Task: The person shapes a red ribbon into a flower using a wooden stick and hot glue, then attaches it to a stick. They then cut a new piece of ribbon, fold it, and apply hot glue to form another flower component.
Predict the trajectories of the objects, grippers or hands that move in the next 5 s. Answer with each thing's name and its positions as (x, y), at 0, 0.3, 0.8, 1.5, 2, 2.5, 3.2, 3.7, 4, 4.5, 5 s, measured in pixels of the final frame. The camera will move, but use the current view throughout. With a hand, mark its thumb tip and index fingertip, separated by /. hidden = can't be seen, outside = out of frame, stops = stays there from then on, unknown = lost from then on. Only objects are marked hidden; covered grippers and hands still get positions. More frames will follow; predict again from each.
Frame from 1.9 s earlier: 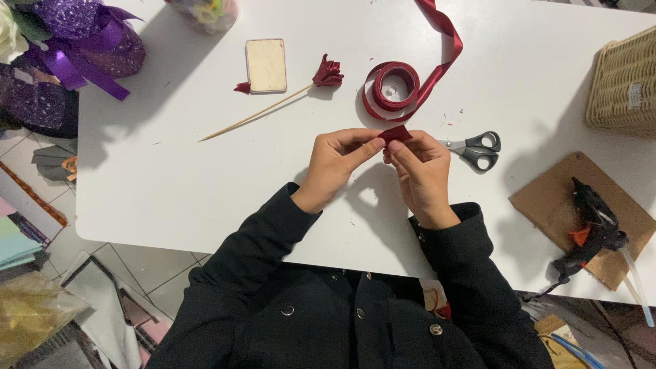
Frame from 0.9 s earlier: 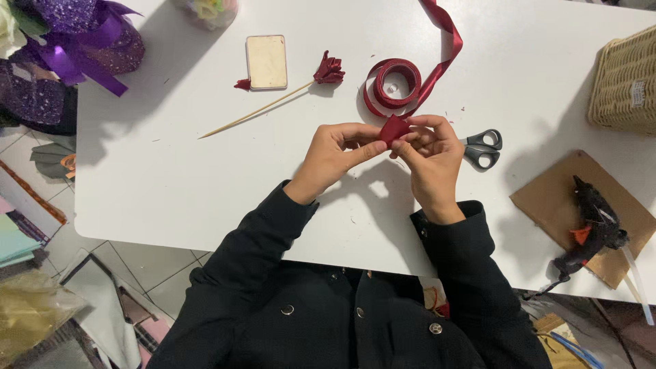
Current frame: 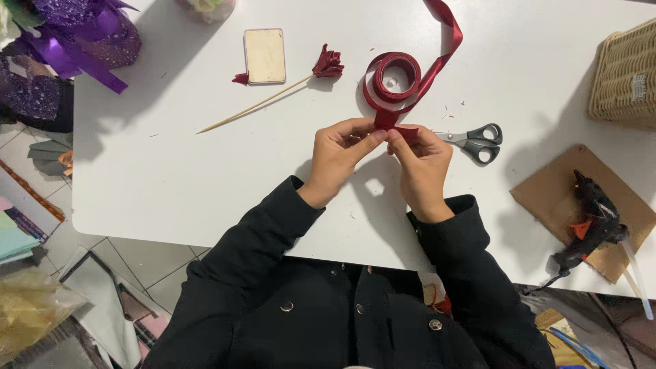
small piece of red ribbon: (392, 127) (387, 123) (395, 130) (389, 142) (390, 134) (399, 131) (402, 128) (395, 134) (393, 134) (400, 132) (392, 134)
left hand: (389, 133)/(387, 122) (389, 132)/(386, 121) (383, 129)/(380, 122) (382, 146)/(383, 145) (383, 144)/(385, 142) (393, 151)/(390, 134) (392, 137)/(393, 124) (391, 132)/(391, 126) (389, 127)/(392, 128) (391, 133)/(393, 124) (385, 129)/(390, 127)
right hand: (389, 131)/(392, 127) (388, 131)/(391, 124) (395, 129)/(397, 117) (382, 152)/(384, 150) (388, 141)/(392, 144) (391, 139)/(413, 131) (392, 133)/(398, 126) (402, 131)/(398, 128) (401, 130)/(397, 129) (388, 133)/(393, 134) (403, 130)/(398, 127)

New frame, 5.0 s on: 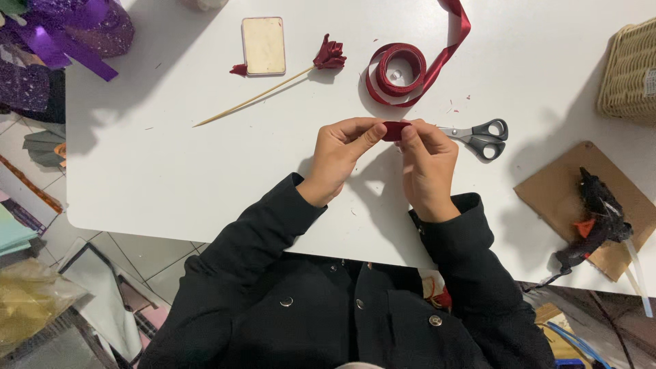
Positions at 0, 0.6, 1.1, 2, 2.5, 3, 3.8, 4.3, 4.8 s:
small piece of red ribbon: (395, 130) (395, 135) (393, 144) (383, 176) (399, 143) (398, 143) (397, 137) (395, 139) (409, 131)
left hand: (388, 125)/(393, 122) (390, 128)/(392, 129) (389, 133)/(394, 134) (391, 163)/(393, 170) (390, 137)/(396, 134) (393, 138)/(396, 134) (388, 128)/(395, 128) (389, 129)/(393, 129) (394, 135)/(400, 128)
right hand: (406, 126)/(402, 123) (401, 129)/(398, 124) (389, 146)/(401, 140) (376, 175)/(381, 182) (405, 139)/(404, 134) (411, 130)/(403, 130) (414, 129)/(401, 126) (414, 132)/(402, 125) (397, 133)/(410, 120)

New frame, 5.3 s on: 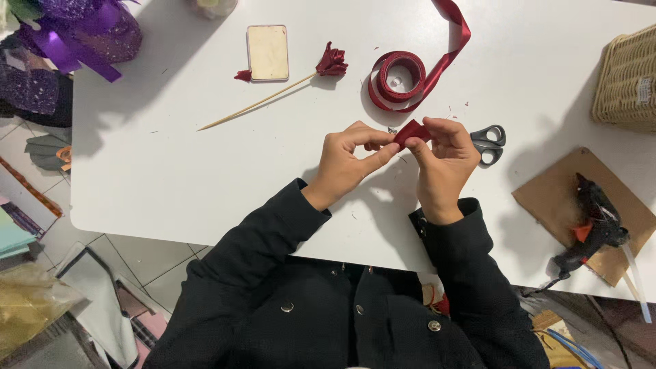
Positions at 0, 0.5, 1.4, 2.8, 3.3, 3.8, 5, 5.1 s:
small piece of red ribbon: (410, 133) (401, 127) (398, 129) (398, 143) (398, 138) (396, 135) (403, 128) (405, 130)
left hand: (397, 148)/(397, 136) (386, 131)/(387, 128) (388, 134)/(387, 127) (388, 145)/(391, 143) (391, 147)/(394, 143) (387, 141)/(391, 139) (392, 136)/(393, 126) (393, 137)/(392, 127)
right hand: (406, 136)/(427, 118) (395, 134)/(394, 131) (390, 134)/(394, 130) (393, 147)/(394, 146) (392, 147)/(397, 147) (393, 147)/(397, 144) (396, 135)/(410, 115) (400, 133)/(405, 123)

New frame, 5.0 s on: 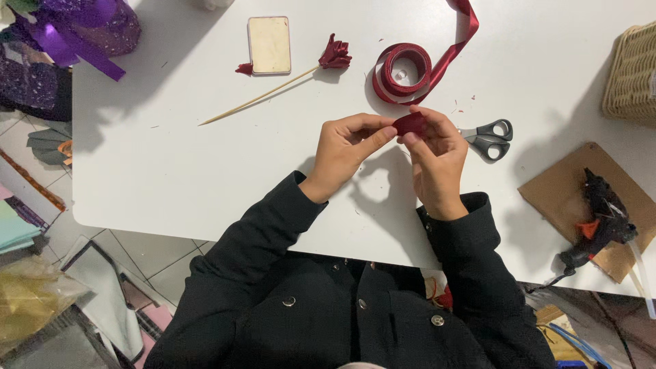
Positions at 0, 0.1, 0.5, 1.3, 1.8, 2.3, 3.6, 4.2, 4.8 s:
small piece of red ribbon: (409, 124) (411, 125) (411, 126) (407, 133) (406, 135) (407, 127) (404, 137) (403, 145) (409, 152)
left hand: (397, 132)/(398, 122) (398, 133)/(397, 122) (398, 131)/(399, 123) (401, 129)/(403, 126) (402, 132)/(404, 130) (391, 128)/(395, 124) (404, 134)/(406, 131) (405, 140)/(408, 137) (404, 144)/(408, 144)
right hand: (402, 131)/(415, 110) (406, 129)/(411, 118) (400, 130)/(405, 126) (413, 129)/(412, 125) (413, 129)/(413, 129) (395, 133)/(405, 130) (408, 130)/(409, 124) (407, 136)/(412, 128) (401, 153)/(414, 145)

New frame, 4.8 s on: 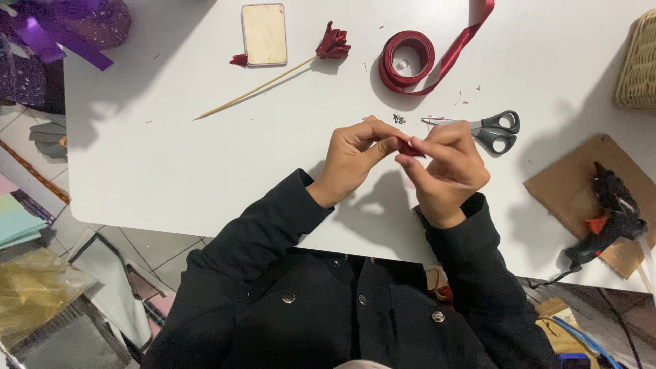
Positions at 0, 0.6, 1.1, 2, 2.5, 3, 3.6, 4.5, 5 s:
small piece of red ribbon: (409, 148) (405, 129) (407, 122) (408, 126) (388, 134) (422, 134) stops
black hot glue gun: (617, 208) (617, 208) (617, 208) (617, 208) (636, 177) (628, 209) (508, 202) (470, 195) (467, 193)
left hand: (403, 139)/(408, 139) (398, 130)/(401, 126) (394, 127)/(398, 125) (396, 125)/(398, 123) (380, 135)/(379, 127) (412, 134)/(411, 135) (420, 134)/(420, 131) stops
right hand: (400, 149)/(414, 141) (406, 128)/(419, 126) (397, 126)/(400, 132) (522, 147)/(520, 142) (617, 200)/(625, 214) (600, 215)/(624, 239) (483, 209)/(491, 199) (462, 205)/(474, 199) (459, 201)/(473, 199)

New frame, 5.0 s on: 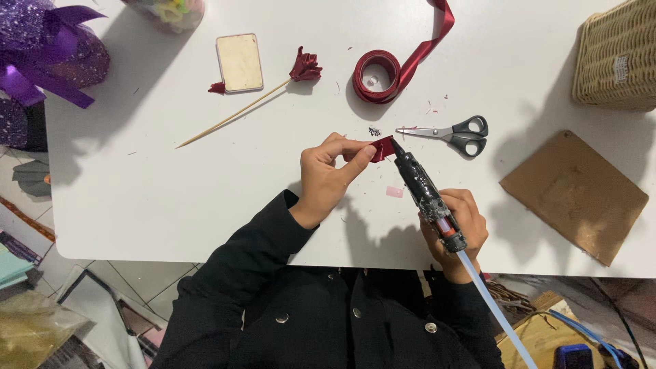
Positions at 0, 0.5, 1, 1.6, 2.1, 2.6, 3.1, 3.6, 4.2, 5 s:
small piece of red ribbon: (382, 149) (382, 148) (381, 147) (379, 145) (379, 144) (376, 138) (383, 144) (393, 155) (397, 158) (398, 164)
black hot glue gun: (427, 199) (428, 196) (428, 196) (429, 198) (434, 197) (611, 199) (591, 202) stops
left hand: (374, 150)/(373, 144) (373, 150)/(372, 145) (373, 150)/(372, 144) (372, 148)/(371, 142) (369, 147)/(368, 141) (363, 143)/(366, 137) (370, 148)/(374, 139) (384, 158)/(383, 149) (390, 159)/(390, 154) (393, 165)/(393, 159)
right hand: (422, 208)/(436, 204) (421, 208)/(434, 202) (425, 208)/(434, 204) (424, 209)/(434, 207) (430, 210)/(437, 208) (604, 226)/(603, 229) (502, 196)/(533, 180) (380, 163)/(383, 149) (398, 155)/(395, 150) (400, 153)/(397, 153)

